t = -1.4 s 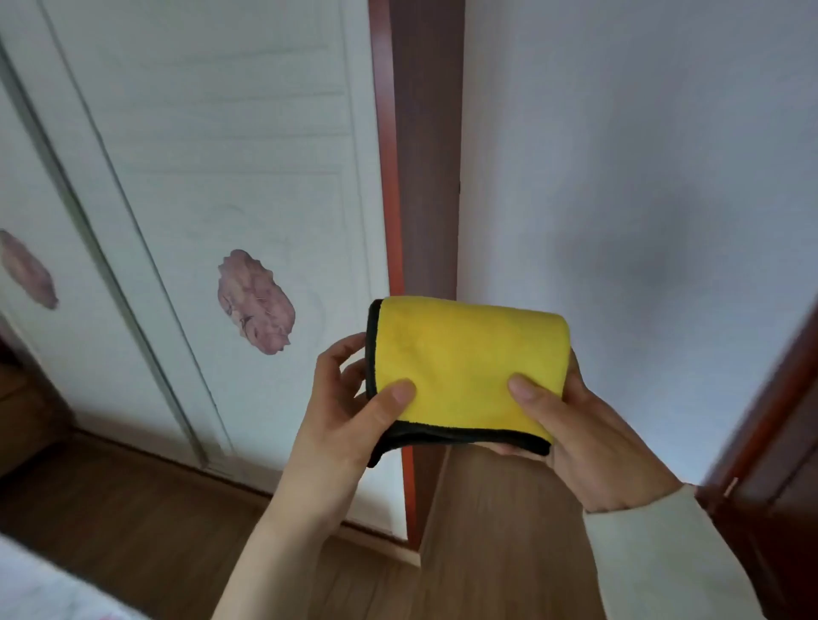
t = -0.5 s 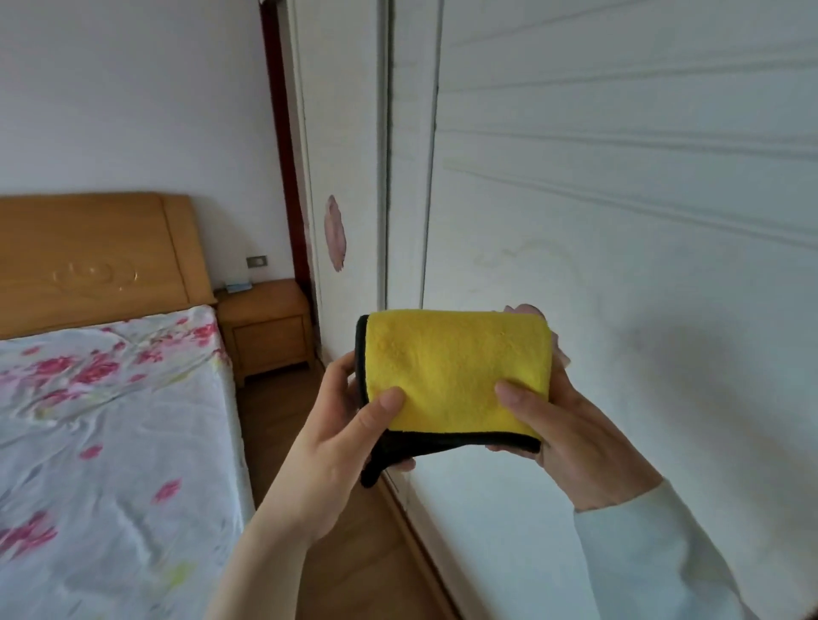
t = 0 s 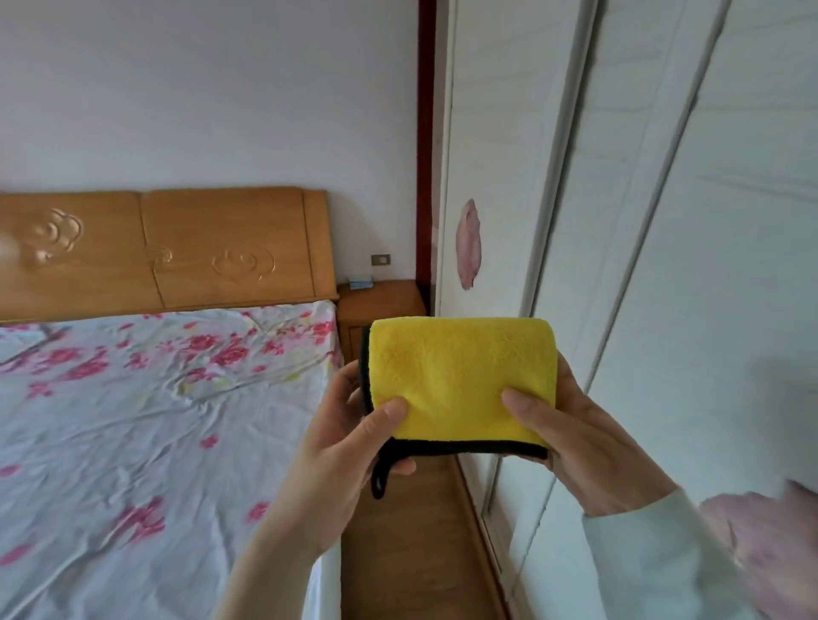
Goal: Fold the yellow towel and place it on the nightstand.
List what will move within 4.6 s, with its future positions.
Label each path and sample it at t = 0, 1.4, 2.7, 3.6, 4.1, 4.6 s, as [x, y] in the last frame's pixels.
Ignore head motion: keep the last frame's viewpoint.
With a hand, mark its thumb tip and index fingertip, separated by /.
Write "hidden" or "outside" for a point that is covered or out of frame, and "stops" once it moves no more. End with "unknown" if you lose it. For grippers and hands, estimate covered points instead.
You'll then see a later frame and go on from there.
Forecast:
yellow towel with black trim: [460, 384] [354, 185] [359, 209] [360, 271] [360, 276] [360, 270]
left hand: [396, 413]/[395, 368] [343, 195]/[338, 194] [350, 210]/[348, 213] [351, 274]/[350, 271] [352, 280]/[350, 279] [348, 264]/[348, 261]
right hand: [510, 397]/[514, 333] [365, 183]/[371, 178] [366, 208]/[368, 209] [368, 272]/[370, 271] [367, 275]/[369, 274] [369, 257]/[370, 256]

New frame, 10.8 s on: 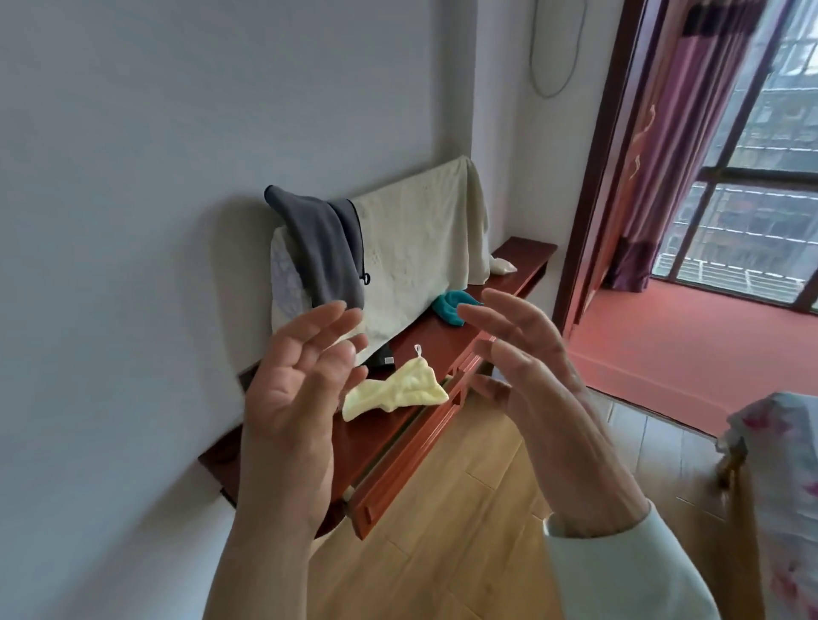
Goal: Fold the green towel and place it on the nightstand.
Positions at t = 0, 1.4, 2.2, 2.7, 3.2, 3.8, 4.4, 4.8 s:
green towel with grey back and black trim: [325, 249] [325, 249] [361, 221] [433, 235] [438, 229] [427, 216] [408, 233] [408, 243]
left hand: [354, 343]/[348, 301] [323, 214]/[304, 210] [358, 200]/[338, 195] [404, 212]/[391, 188] [408, 194]/[412, 195] [403, 151]/[413, 145] [372, 170]/[381, 161] [359, 194]/[368, 188]
right hand: [486, 356]/[477, 298] [370, 206]/[363, 201] [368, 181]/[355, 161] [415, 186]/[406, 170] [442, 167]/[438, 154] [444, 171]/[444, 178] [430, 164]/[432, 182] [424, 163]/[422, 185]

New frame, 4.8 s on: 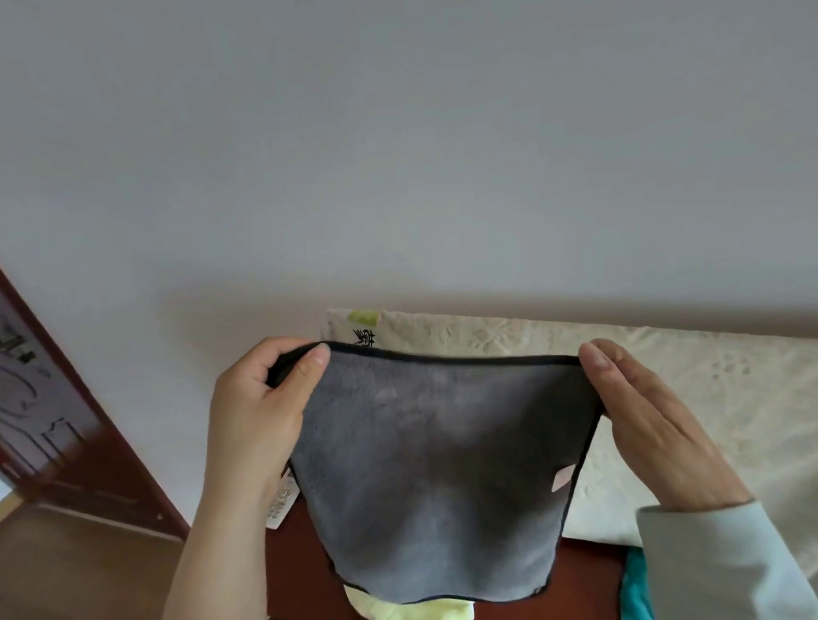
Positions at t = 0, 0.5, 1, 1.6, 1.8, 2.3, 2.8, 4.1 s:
green towel with grey back and black trim: [437, 470] [439, 480] [451, 488] [452, 484] [465, 490] [543, 479] [587, 437] [549, 390]
left hand: [322, 345]/[326, 348] [329, 365]/[338, 358] [424, 372]/[442, 365] [464, 387]/[461, 373] [477, 376]/[462, 352] [493, 378]/[481, 347] [569, 316]/[553, 305] [484, 233]/[488, 243]
right hand: [587, 351]/[583, 386] [531, 377]/[567, 402] [456, 373]/[474, 386] [471, 376]/[456, 361] [475, 398]/[472, 358] [580, 401]/[578, 338] [712, 347]/[692, 281] [587, 347]/[565, 315]

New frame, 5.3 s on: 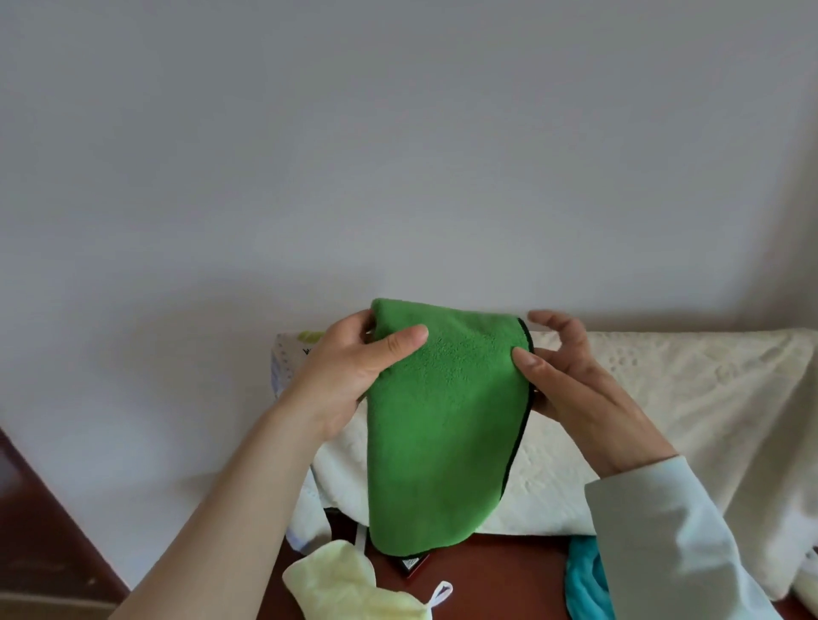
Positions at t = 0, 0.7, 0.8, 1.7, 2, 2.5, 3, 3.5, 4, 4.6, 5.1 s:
green towel with grey back and black trim: [442, 422] [467, 428] [473, 423] [475, 389] [466, 376] [473, 387] [479, 373] [487, 387] [491, 389] [485, 425] [501, 415]
left hand: [423, 335]/[422, 321] [416, 332]/[428, 314] [425, 349]/[429, 313] [422, 347]/[416, 284] [415, 334]/[413, 295] [419, 316]/[415, 289] [446, 288]/[437, 267] [466, 346]/[451, 317] [450, 392]/[450, 338] [403, 396]/[428, 372] [410, 386]/[429, 373]
right hand: [522, 355]/[519, 317] [527, 349]/[504, 331] [524, 369]/[510, 328] [518, 369]/[517, 293] [515, 364]/[522, 308] [531, 342]/[539, 322] [503, 416]/[494, 360] [526, 373]/[505, 341] [540, 377]/[515, 339] [550, 405]/[539, 363] [546, 394]/[556, 377]

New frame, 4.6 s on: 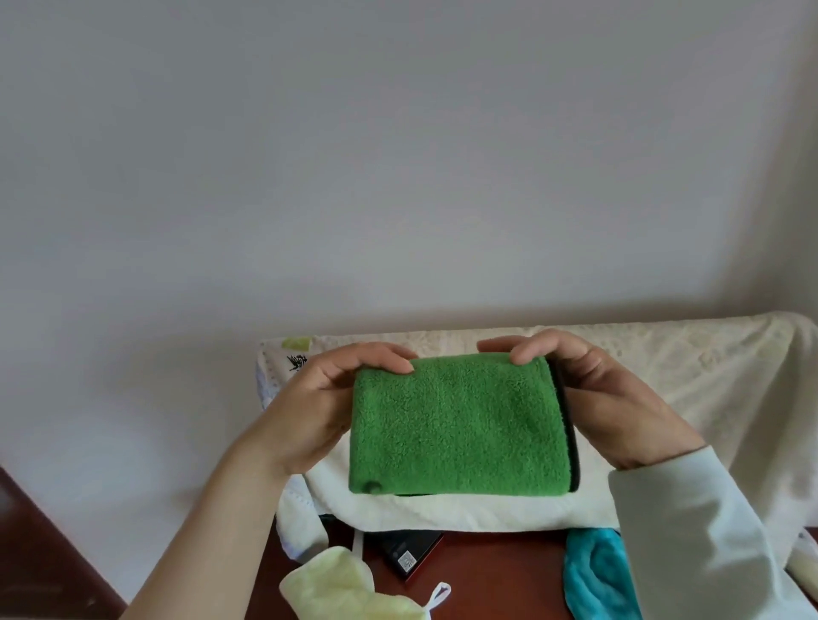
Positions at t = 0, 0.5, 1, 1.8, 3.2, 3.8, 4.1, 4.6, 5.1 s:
green towel with grey back and black trim: [463, 426] [479, 415] [472, 405] [449, 374] outside outside outside outside hidden
left hand: [382, 400]/[404, 375] [388, 390]/[405, 377] [407, 382]/[408, 368] [398, 381]/[384, 320] outside unknown
right hand: [529, 402]/[513, 361] [524, 392]/[531, 374] [560, 367]/[525, 373] [494, 362]/[486, 332] outside outside outside outside unknown

